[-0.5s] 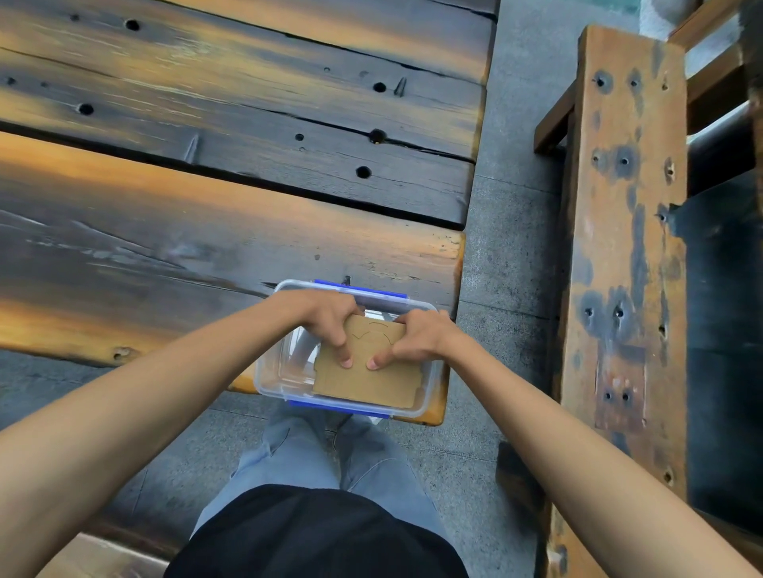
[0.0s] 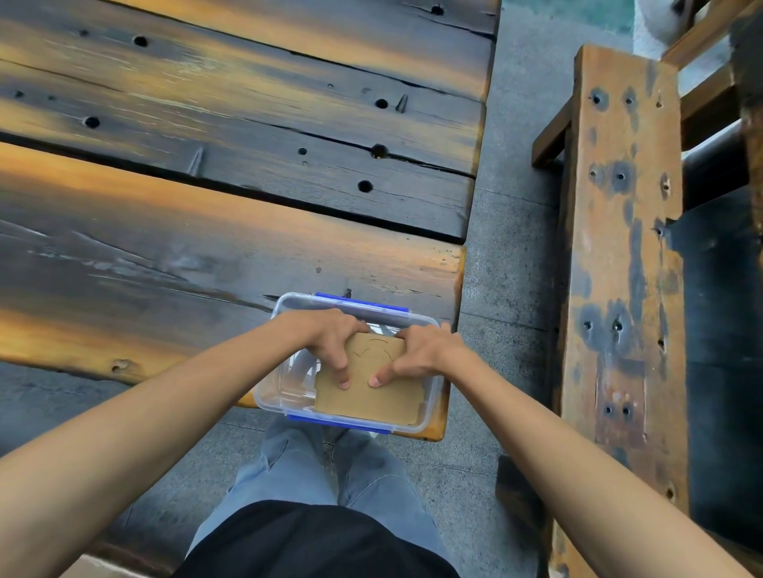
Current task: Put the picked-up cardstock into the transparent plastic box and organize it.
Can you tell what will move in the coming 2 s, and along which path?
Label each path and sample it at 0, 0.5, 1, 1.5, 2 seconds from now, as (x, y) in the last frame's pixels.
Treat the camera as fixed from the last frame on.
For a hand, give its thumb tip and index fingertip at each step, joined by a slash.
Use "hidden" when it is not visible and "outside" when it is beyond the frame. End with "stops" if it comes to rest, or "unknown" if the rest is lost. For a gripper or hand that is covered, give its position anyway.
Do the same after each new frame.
left hand: (346, 390)/(369, 340) (350, 390)/(368, 343) (350, 391)/(370, 343) (347, 390)/(369, 332) (342, 372)/(344, 311)
right hand: (366, 381)/(399, 354) (367, 384)/(399, 356) (369, 384)/(399, 359) (369, 387)/(397, 344) (380, 358)/(389, 330)

